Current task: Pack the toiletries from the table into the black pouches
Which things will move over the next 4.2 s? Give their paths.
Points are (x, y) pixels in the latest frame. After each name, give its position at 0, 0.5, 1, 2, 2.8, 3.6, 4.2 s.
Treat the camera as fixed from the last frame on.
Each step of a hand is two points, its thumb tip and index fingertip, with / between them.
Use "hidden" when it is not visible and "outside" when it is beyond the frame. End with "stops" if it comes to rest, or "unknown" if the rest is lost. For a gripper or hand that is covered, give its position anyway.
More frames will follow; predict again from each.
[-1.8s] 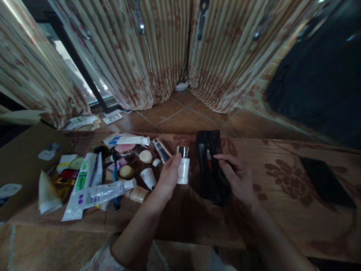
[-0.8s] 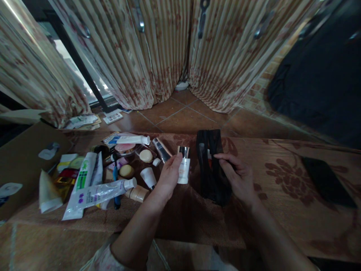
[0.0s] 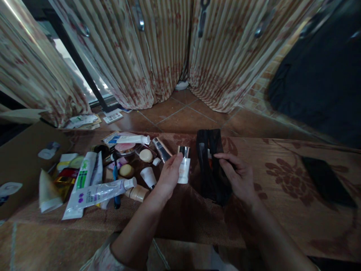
white bottle with metallic cap: (184, 166) (184, 166) (184, 166) (185, 167) (177, 179) stops
left hand: (184, 153)/(186, 161) (184, 153)/(187, 160) (184, 154)/(186, 160) (185, 154)/(187, 162) (186, 189)/(175, 174) (191, 192)/(181, 176) (187, 192)/(180, 179)
right hand: (221, 161)/(215, 158) (221, 161)/(215, 158) (221, 161)/(215, 158) (221, 161)/(214, 158) (256, 219)/(249, 194) (270, 250)/(252, 237) outside/(249, 265)

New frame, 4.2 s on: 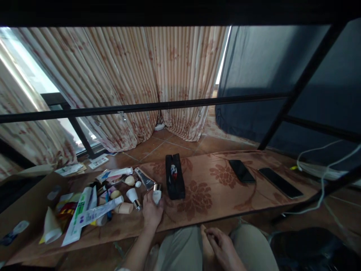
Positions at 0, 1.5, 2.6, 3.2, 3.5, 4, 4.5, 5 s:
white and purple toothpaste tube: (100, 211) (100, 211) (103, 206) (110, 201) (103, 206) (146, 190) (153, 195) (151, 201)
left hand: (160, 198)/(156, 191) (165, 211)/(164, 205) (92, 221)/(97, 210) (111, 208)/(112, 209) (111, 211)/(115, 217) (147, 197)/(148, 194) (154, 205)/(149, 193) (118, 177)/(119, 168)
right hand: (209, 235)/(204, 237) (184, 210)/(182, 208) (184, 214)/(186, 213) stops

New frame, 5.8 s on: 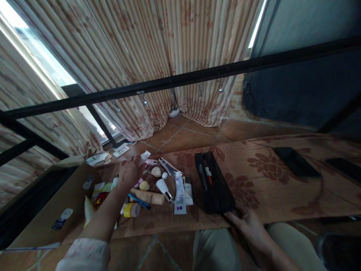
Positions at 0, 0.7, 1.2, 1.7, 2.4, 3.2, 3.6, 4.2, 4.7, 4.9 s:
white tube with blue band: (137, 162) (163, 187) (165, 192) stops
left hand: (145, 165)/(142, 158) (164, 192)/(167, 178) (184, 215)/(181, 202) (190, 208)/(185, 197) (184, 207)/(182, 200) (184, 207)/(183, 211) (181, 206)/(181, 206) stops

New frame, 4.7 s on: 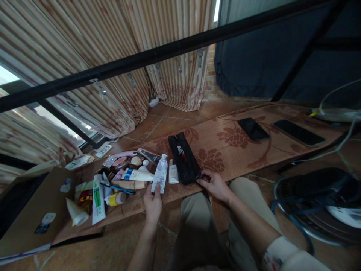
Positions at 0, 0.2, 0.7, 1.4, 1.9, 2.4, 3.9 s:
left hand: (159, 185)/(160, 184) (159, 185)/(160, 185) (164, 186)/(161, 184) (169, 189)/(169, 185) (168, 189)/(167, 187) stops

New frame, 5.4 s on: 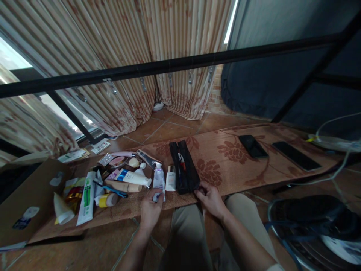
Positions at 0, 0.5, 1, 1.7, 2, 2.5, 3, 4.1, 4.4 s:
white and purple toothpaste tube: (159, 181) (156, 182) (152, 184) (162, 178) stops
shiny silver tube: (148, 159) (148, 159) (148, 159) (151, 161) (150, 147) (153, 192) (160, 199) (156, 212) (160, 212)
left hand: (162, 194)/(162, 193) (161, 194)/(161, 190) (157, 197)/(156, 192) (149, 163)/(155, 157) (148, 151)/(151, 147) (150, 175)/(159, 179) (154, 179)/(166, 185) (166, 204)/(161, 195) (167, 205)/(162, 194)

